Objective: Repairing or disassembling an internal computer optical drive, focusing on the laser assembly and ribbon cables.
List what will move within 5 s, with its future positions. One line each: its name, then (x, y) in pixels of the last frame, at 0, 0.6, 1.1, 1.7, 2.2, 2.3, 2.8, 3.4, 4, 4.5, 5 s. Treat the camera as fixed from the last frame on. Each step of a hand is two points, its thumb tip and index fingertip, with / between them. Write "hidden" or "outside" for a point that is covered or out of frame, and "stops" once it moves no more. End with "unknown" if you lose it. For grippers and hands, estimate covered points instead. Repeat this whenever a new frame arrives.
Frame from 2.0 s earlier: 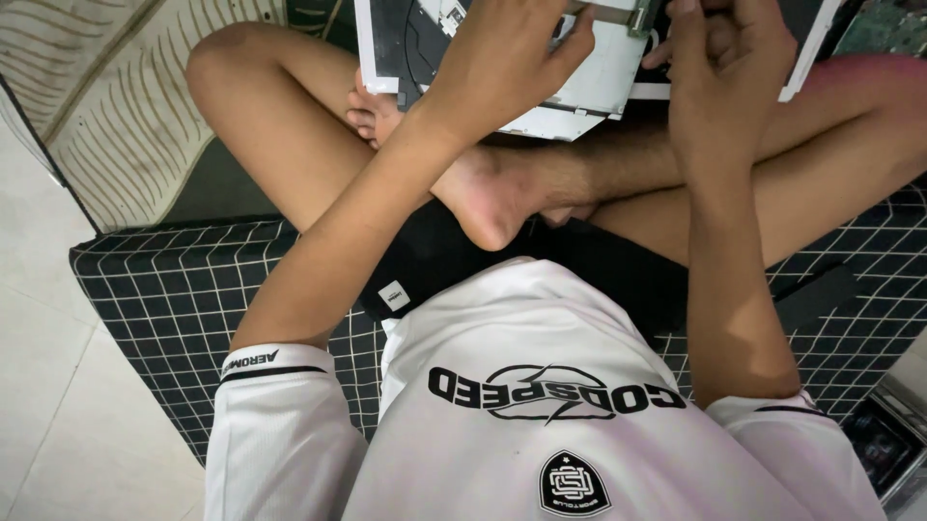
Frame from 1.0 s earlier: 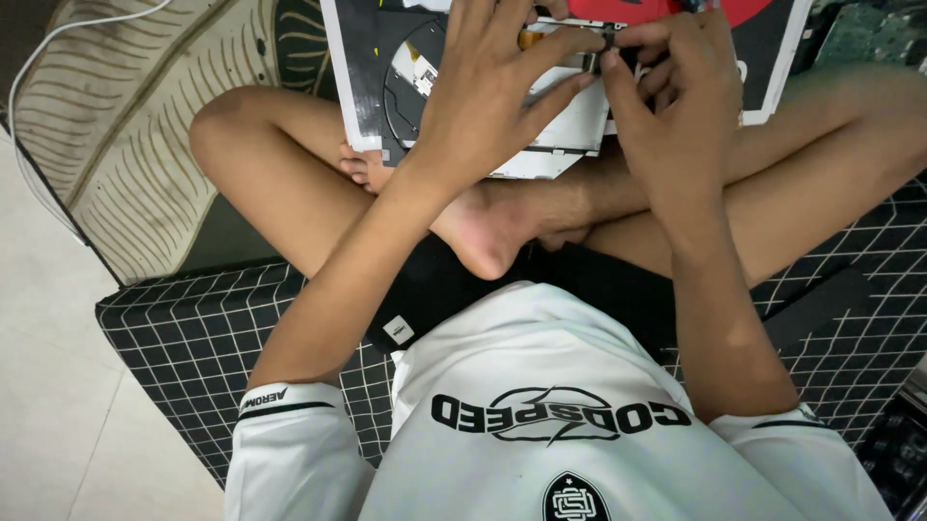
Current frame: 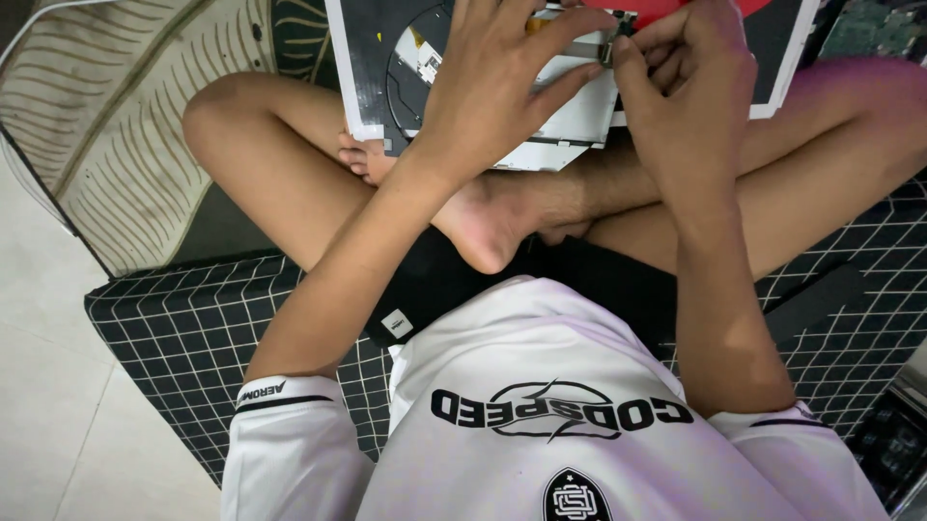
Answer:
opened optical drive with black tray: (504, 84) (500, 84) (499, 82) (496, 86) (495, 88) (495, 89) (495, 89) (491, 90) stops
left hand: (596, 67)/(606, 23) (592, 65)/(602, 21) (593, 67)/(591, 45) (584, 71)/(593, 33) (587, 74)/(587, 47) (582, 72)/(578, 47) (572, 71)/(564, 41) (563, 70)/(560, 46) (558, 65)/(551, 58) (557, 60)/(555, 49) (556, 58)/(550, 51)
right hand: (621, 47)/(642, 48) (620, 43)/(640, 54) (624, 42)/(642, 50) (620, 49)/(630, 55) (611, 53)/(639, 36) (607, 53)/outside (597, 57)/outside (605, 51)/outside (612, 42)/outside (606, 42)/outside (596, 49)/(658, 24)

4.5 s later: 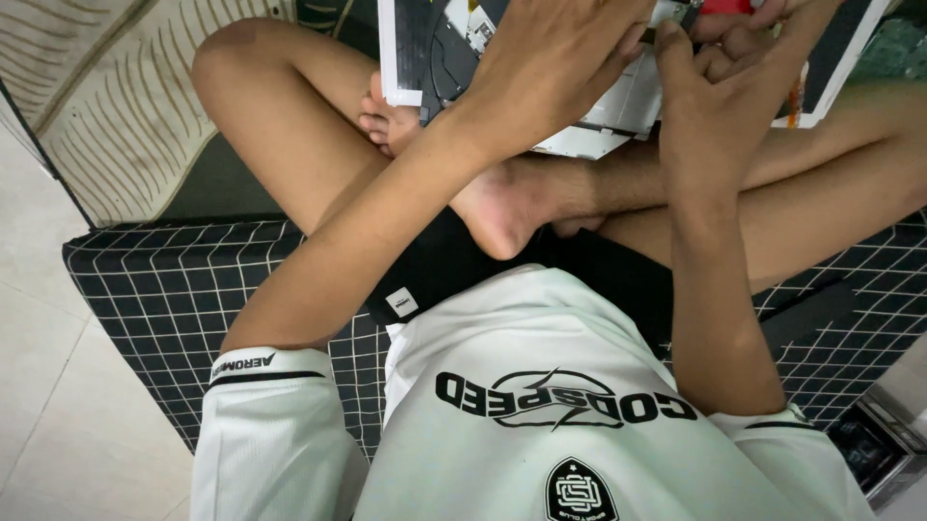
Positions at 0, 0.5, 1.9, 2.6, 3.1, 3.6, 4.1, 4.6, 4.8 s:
opened optical drive with black tray: (543, 62) (546, 60) (553, 51) (552, 40) (561, 31) (557, 38) (556, 39) (544, 34) (545, 31)
small green connector board: (687, 16) (690, 14) (682, 10) outside outside outside outside (683, 68) (686, 83)
left hand: (632, 31)/(634, 18) (632, 29)/(628, 20) (643, 38)/outside (675, 36)/(660, 21) (674, 39)/(667, 25) (660, 15)/(665, 11) (678, 32)/(661, 6) (642, 8)/outside (641, 3)/outside
right hand: (672, 25)/outside (667, 28)/(748, 4) (695, 27)/outside (686, 27)/outside (685, 24)/outside (691, 22)/outside (700, 1)/outside (665, 78)/(677, 48) (629, 105)/(687, 60)

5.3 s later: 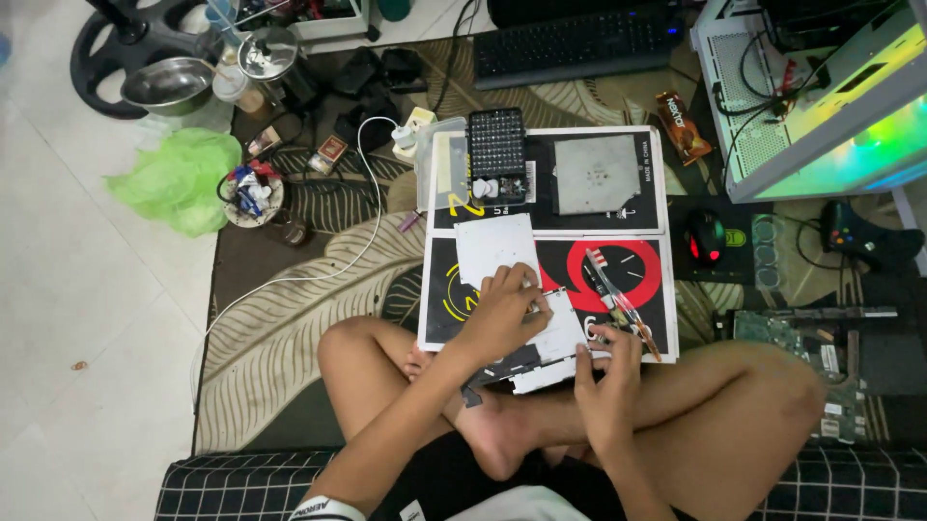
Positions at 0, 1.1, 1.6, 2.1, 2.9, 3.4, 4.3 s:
small green connector board: (597, 340) (597, 351) (583, 315) (570, 302) stops
right hand: (578, 352)/(591, 328) (582, 347)/(592, 327) (576, 322)/(589, 308) (570, 306)/(574, 311) (573, 307)/(577, 314) (571, 304)/(577, 312) (589, 330)/(591, 316)

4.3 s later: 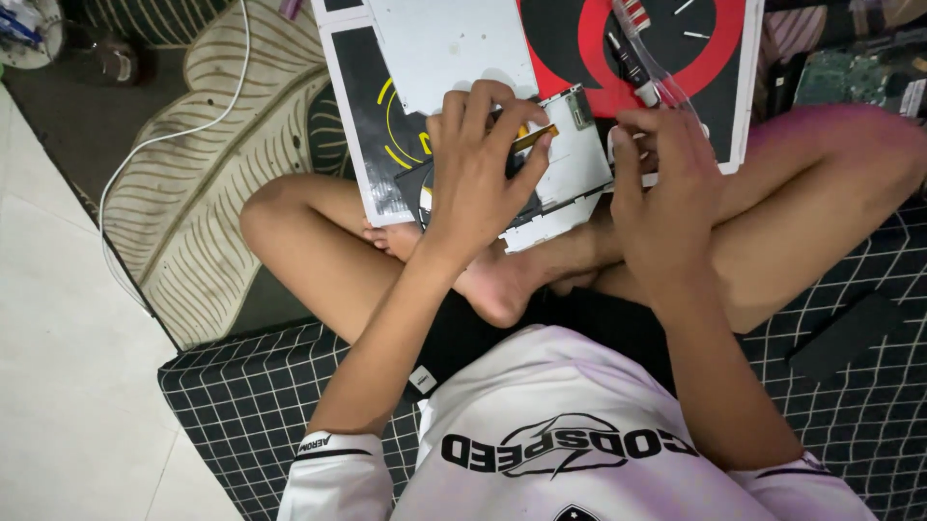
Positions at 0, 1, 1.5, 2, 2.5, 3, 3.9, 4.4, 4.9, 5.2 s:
opened optical drive with black tray: (510, 171) (502, 169) (502, 169) (502, 168) (504, 174) (508, 192) (484, 176) (471, 192) (469, 217) (449, 220)
small green connector board: (579, 109) (578, 107) (576, 107) (574, 107) (590, 147) stops
left hand: (547, 138)/(544, 119) (546, 150)/(564, 127) (550, 144)/(566, 118) (552, 147)/(555, 116) (550, 148)/(544, 108) (519, 249)/(491, 168) (419, 235)/(417, 161) (482, 276)/(444, 259) (504, 259)/(490, 247) (497, 277)/(463, 244)
right hand: (617, 139)/(620, 117) (594, 149)/(585, 113) (595, 153)/(580, 106) (593, 156)/(577, 115) (597, 161)/(600, 140) (604, 157)/(605, 150) (607, 164)/(617, 155) (587, 209)/(610, 199) (580, 253)/(605, 239) (599, 250)/(591, 232)

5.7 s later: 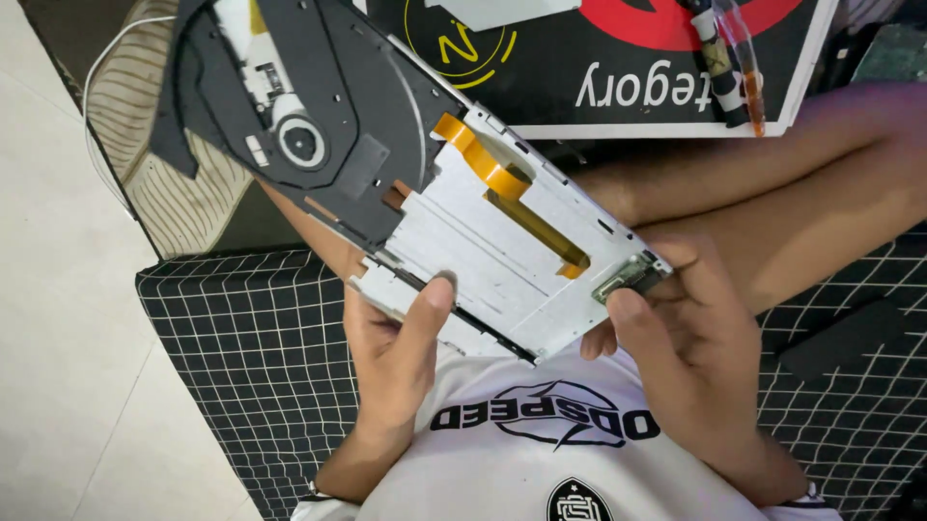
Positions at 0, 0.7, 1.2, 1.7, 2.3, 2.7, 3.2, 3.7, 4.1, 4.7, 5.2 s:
opened optical drive with black tray: (417, 188) (402, 186) (382, 217) (376, 240) (400, 234) (407, 229) (406, 203) (390, 177) (376, 154) (403, 165) (403, 165)
black and white screwdriver: (714, 49) (714, 49) (714, 49) (714, 49) (714, 49) (714, 49) (714, 49) (714, 49) (714, 49) (714, 49) (659, 55)
left hand: (444, 293)/(412, 238) (431, 309)/(390, 242) (450, 326)/(402, 280) (468, 319)/(421, 265) (482, 345)/(420, 274) (465, 343)/(407, 259) (356, 245)/(335, 203) (344, 196)/(343, 192) (347, 187)/(351, 191) (303, 225)/(273, 213) outside
right hand: (621, 305)/(626, 262) (621, 325)/(625, 272) (623, 287)/(608, 245) (614, 270)/(605, 221) (628, 263)/(592, 222) (637, 261)/(605, 255) (624, 209)/(598, 162) (592, 107)/(582, 67) (573, 73)/(563, 35) (632, 42)/(644, 6) (626, 62)/(675, 42)

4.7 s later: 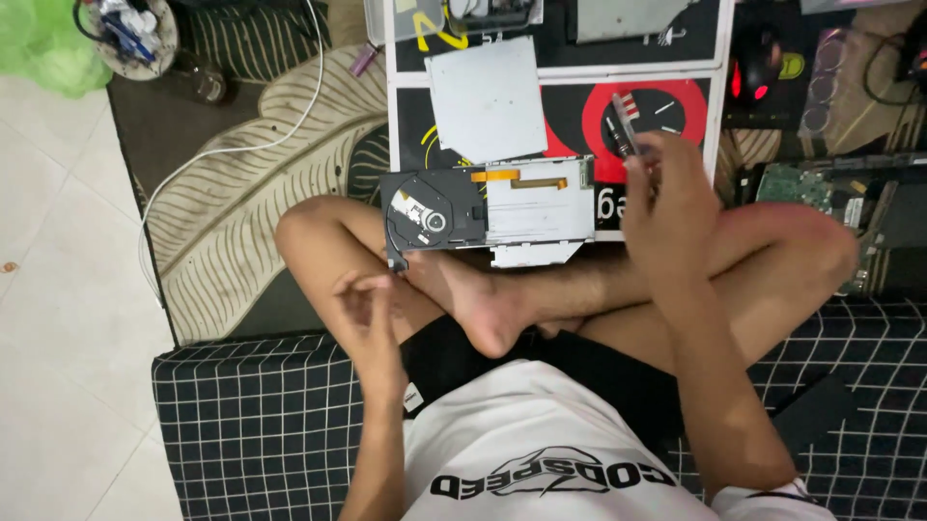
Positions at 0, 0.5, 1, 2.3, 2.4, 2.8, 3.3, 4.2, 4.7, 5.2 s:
opened optical drive with black tray: (487, 207) (487, 207) (487, 207) (487, 207) (487, 207) (487, 207) (487, 207) (487, 207) (503, 193) (497, 194)
black and white screwdriver: (623, 140) (641, 167) (675, 208) (764, 355) (755, 367) (738, 360) (742, 339) (778, 254) (678, 177) (664, 172)
left hand: (389, 274)/(365, 266) (473, 121)/(480, 105) (505, 101)/(511, 84) (587, 291)/(603, 280) (591, 294)/(609, 285) (596, 297)/(615, 293) (598, 298)/(616, 290) (587, 219)/(594, 200) (603, 168)/(610, 129) (602, 164)/(606, 146)
right hand: (627, 158)/(632, 140) (621, 172)/(651, 161) (674, 228)/(684, 213) (725, 348)/(743, 318) (707, 360)/(719, 324) (720, 355)/(782, 360) (730, 333)/(864, 382) (730, 237)/(872, 284) (653, 183)/(732, 167) (639, 178)/(701, 156)

